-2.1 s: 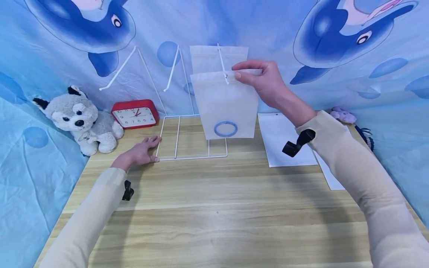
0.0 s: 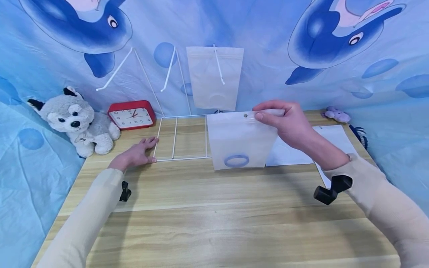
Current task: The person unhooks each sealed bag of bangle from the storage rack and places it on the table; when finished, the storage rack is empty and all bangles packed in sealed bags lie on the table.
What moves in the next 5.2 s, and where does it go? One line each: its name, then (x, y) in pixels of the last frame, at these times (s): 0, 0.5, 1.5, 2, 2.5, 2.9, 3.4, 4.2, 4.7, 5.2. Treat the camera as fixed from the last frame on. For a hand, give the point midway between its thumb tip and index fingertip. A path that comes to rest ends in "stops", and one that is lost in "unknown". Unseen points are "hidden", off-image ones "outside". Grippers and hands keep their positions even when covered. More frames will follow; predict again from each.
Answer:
sealed bag with blue bangle: (240, 141) (250, 163) (239, 170) (241, 180) (245, 186) (247, 191) (247, 192) stops
right hand: (251, 113) (264, 141) (244, 134) (241, 143) (243, 149) (243, 152) (242, 154) (241, 157) stops

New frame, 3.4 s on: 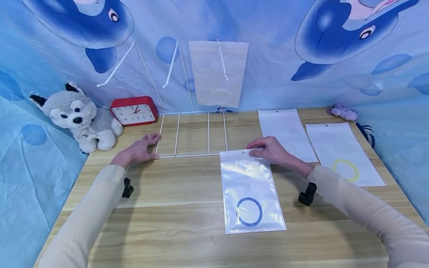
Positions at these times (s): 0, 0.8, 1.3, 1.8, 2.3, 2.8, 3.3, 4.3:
right hand: (245, 152) (244, 155) (243, 156) (243, 156) (246, 118) (247, 69) (245, 53) (231, 43)

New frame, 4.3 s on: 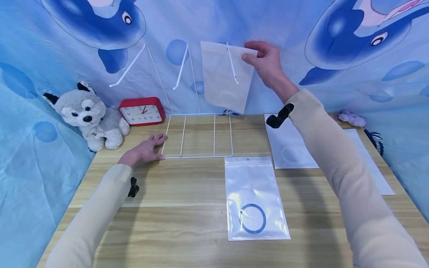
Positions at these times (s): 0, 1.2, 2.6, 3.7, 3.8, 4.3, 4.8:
sealed bag with pale bangle: (228, 77) (228, 77) (230, 95) (232, 108) stops
right hand: (241, 46) (233, 46) (237, 63) (241, 74) (241, 75) stops

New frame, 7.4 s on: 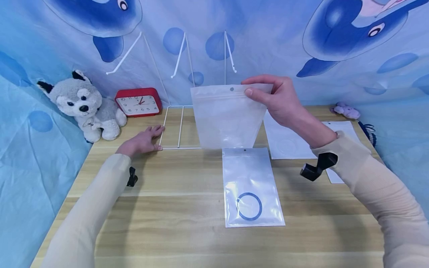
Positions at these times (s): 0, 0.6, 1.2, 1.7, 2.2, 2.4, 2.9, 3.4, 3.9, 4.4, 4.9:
sealed bag with pale bangle: (229, 118) (217, 129) (202, 140) (188, 150) (188, 161) (190, 161) (191, 171) (194, 179) (195, 182) stops
right hand: (241, 87) (227, 100) (210, 111) (195, 127) (193, 129) (195, 125) (195, 134) (198, 141) (199, 143) (199, 146) (198, 148)

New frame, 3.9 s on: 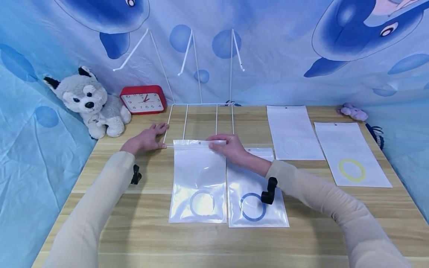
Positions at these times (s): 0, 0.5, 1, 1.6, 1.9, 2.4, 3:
right hand: (204, 142) (203, 145) (203, 147) (202, 150) stops

